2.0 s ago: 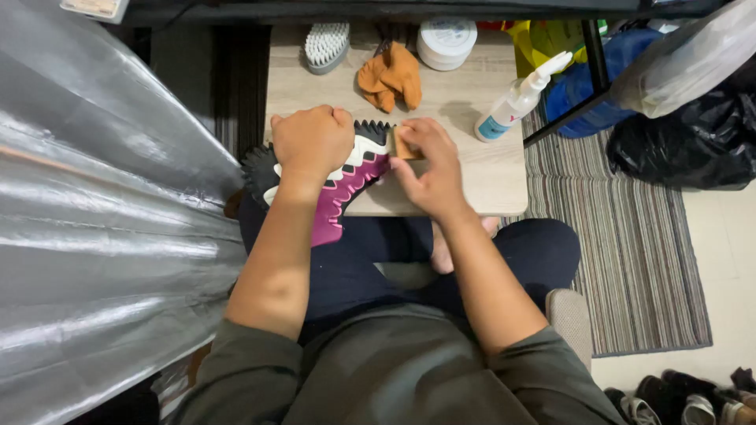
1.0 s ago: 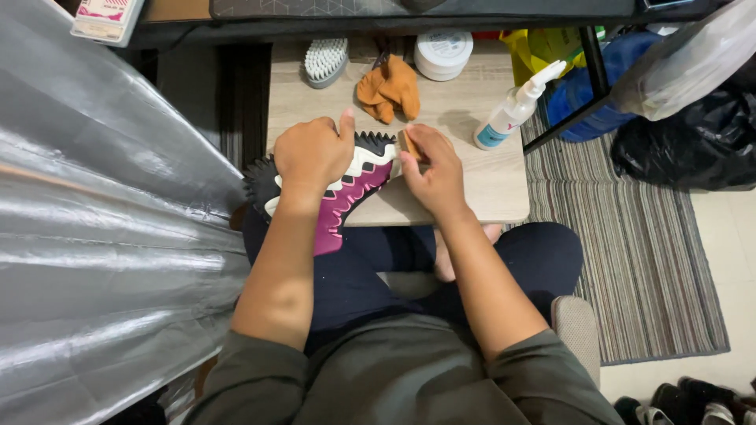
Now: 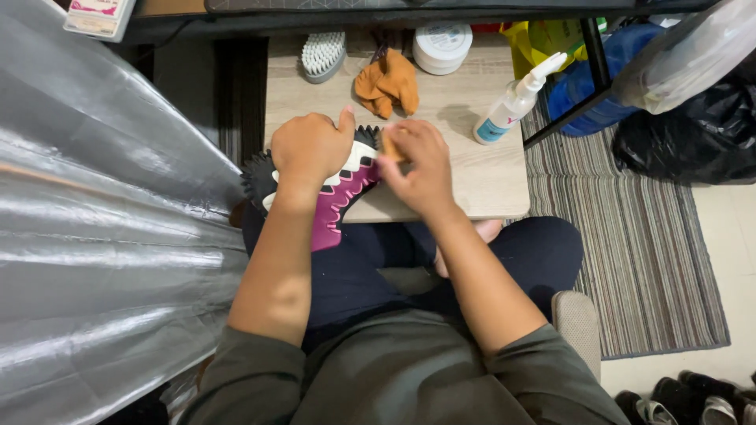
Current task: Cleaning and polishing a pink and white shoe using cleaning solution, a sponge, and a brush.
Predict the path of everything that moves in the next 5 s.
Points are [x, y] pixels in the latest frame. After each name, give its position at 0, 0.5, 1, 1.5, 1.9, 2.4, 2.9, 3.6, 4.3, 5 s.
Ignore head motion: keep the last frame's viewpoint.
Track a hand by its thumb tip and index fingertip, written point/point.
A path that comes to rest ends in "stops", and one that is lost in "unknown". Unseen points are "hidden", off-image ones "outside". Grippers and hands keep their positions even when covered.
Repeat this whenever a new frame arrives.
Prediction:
small wooden brush: [390, 145] [387, 150] [385, 149] [404, 141] [391, 142] [403, 141] [411, 143] [419, 138] [403, 133] [398, 139]
right hand: [377, 157]/[387, 134] [374, 162]/[385, 138] [369, 161]/[381, 133] [393, 148]/[405, 126] [374, 154]/[388, 129] [391, 148]/[401, 124] [395, 153]/[407, 124] [408, 144]/[422, 117] [402, 152]/[404, 117] [397, 160]/[390, 134]

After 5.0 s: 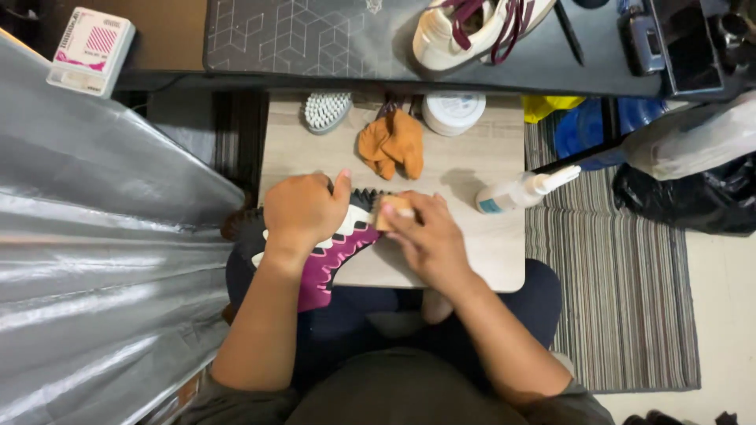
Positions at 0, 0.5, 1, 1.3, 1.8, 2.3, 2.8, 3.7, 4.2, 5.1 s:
pink, white and black shoe: [319, 249] [317, 248] [311, 237] stops
small wooden brush: [392, 214] [387, 222] [404, 231] [386, 215] [376, 204] [395, 226] [407, 241] [386, 211] [408, 233] [374, 208]
left hand: [347, 177]/[324, 203] [346, 175]/[325, 204] [349, 172]/[328, 189] stops
right hand: [389, 234]/[384, 211] [377, 240]/[379, 215] [397, 250]/[403, 218] [383, 234]/[386, 199] [370, 218]/[373, 184] [388, 240]/[391, 210] [402, 259]/[403, 233] [379, 228]/[378, 200] [398, 248]/[400, 220] [367, 227]/[365, 196]

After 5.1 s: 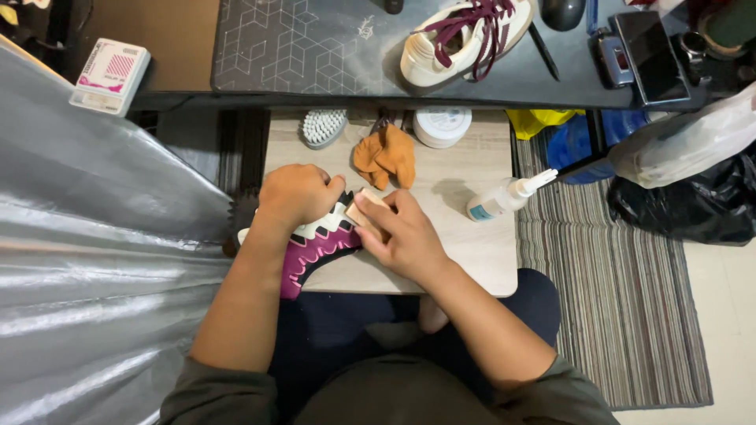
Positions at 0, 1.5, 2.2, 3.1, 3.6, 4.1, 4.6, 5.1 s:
small wooden brush: [367, 213] [378, 235] [391, 225] [377, 205] [385, 209] [393, 225] [391, 228] [372, 231]
right hand: [360, 231]/[358, 202] [371, 251]/[369, 226] [385, 240]/[387, 212] [368, 227]/[368, 195] [374, 230]/[376, 202] [379, 244]/[381, 217] [380, 251]/[381, 224] [360, 252]/[361, 229]

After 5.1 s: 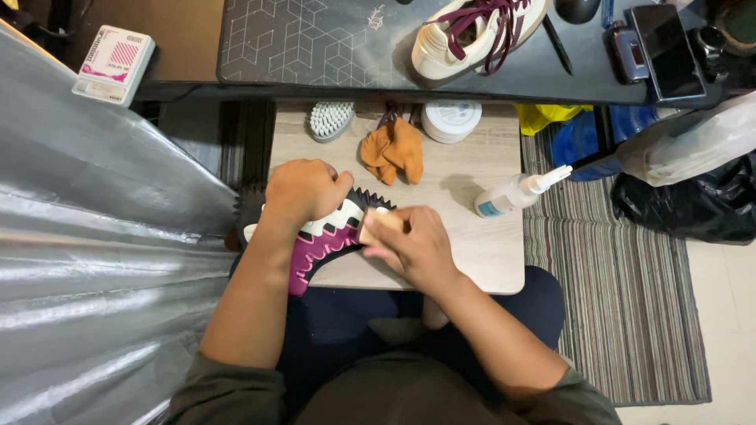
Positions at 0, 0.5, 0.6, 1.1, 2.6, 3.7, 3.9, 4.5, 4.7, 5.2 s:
small wooden brush: [380, 227] [385, 207] [372, 226] [381, 205] [409, 231] [398, 229] [398, 227] [383, 206] [400, 231] [380, 209]
left hand: [345, 177]/[333, 190] [345, 175]/[333, 191] [344, 176]/[332, 191] [346, 177]/[333, 192] [345, 179]/[333, 195] [371, 173]/[342, 174] [369, 182]/[348, 178] [360, 187]/[346, 193] [358, 190]/[345, 197] [357, 192]/[342, 198]
right hand: [368, 248]/[369, 224] [369, 230]/[373, 202] [358, 248]/[361, 224] [366, 226]/[371, 197] [396, 248]/[401, 220] [383, 246]/[389, 218] [385, 244]/[390, 215] [371, 224]/[373, 194] [388, 251]/[392, 223] [367, 228]/[371, 200]

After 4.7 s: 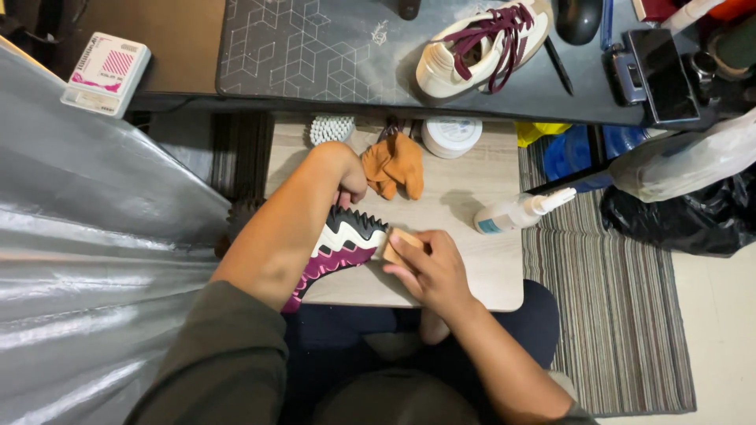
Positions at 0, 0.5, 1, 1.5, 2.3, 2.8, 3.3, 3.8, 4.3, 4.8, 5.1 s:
small wooden brush: [402, 248] [383, 227] [398, 241] [401, 249] [395, 238] [404, 241] [381, 220] [393, 229] [404, 238] [368, 223] [409, 243]
left hand: [357, 202]/[343, 209] [355, 204]/[340, 210] [361, 193]/[343, 202] [386, 224]/[352, 224] [362, 196]/[351, 208] [361, 193]/[354, 205] [361, 191]/[354, 204] [361, 191]/[353, 203] [360, 189]/[352, 206] [348, 192]/[345, 201] [350, 184]/[345, 202]
right hand: [389, 268]/[394, 240] [369, 246]/[373, 217] [385, 257]/[392, 231] [385, 266]/[394, 238] [385, 254]/[387, 225] [396, 258]/[396, 232] [371, 237]/[371, 210] [385, 247]/[386, 221] [394, 253]/[398, 229] [358, 239]/[362, 215] [399, 257]/[403, 233]

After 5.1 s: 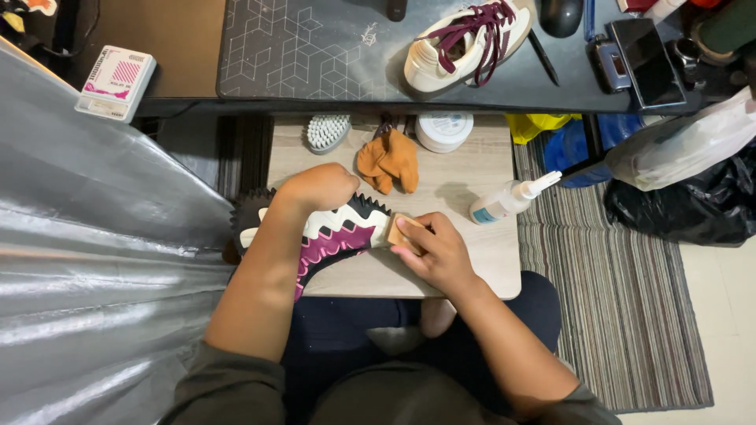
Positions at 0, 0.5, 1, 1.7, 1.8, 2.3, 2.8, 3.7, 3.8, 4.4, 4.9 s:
small wooden brush: [405, 233] [384, 219] [370, 209] [370, 210] [377, 217] [372, 213] [399, 239] [382, 228] [370, 217] [394, 236] [372, 208]
right hand: [396, 247]/[399, 224] [376, 235]/[378, 211] [361, 223]/[364, 199] [360, 226]/[364, 201] [368, 231]/[371, 207] [361, 227]/[366, 204] [388, 253]/[393, 228] [371, 241]/[377, 217] [358, 230]/[365, 207] [384, 249]/[390, 225] [361, 222]/[366, 198]

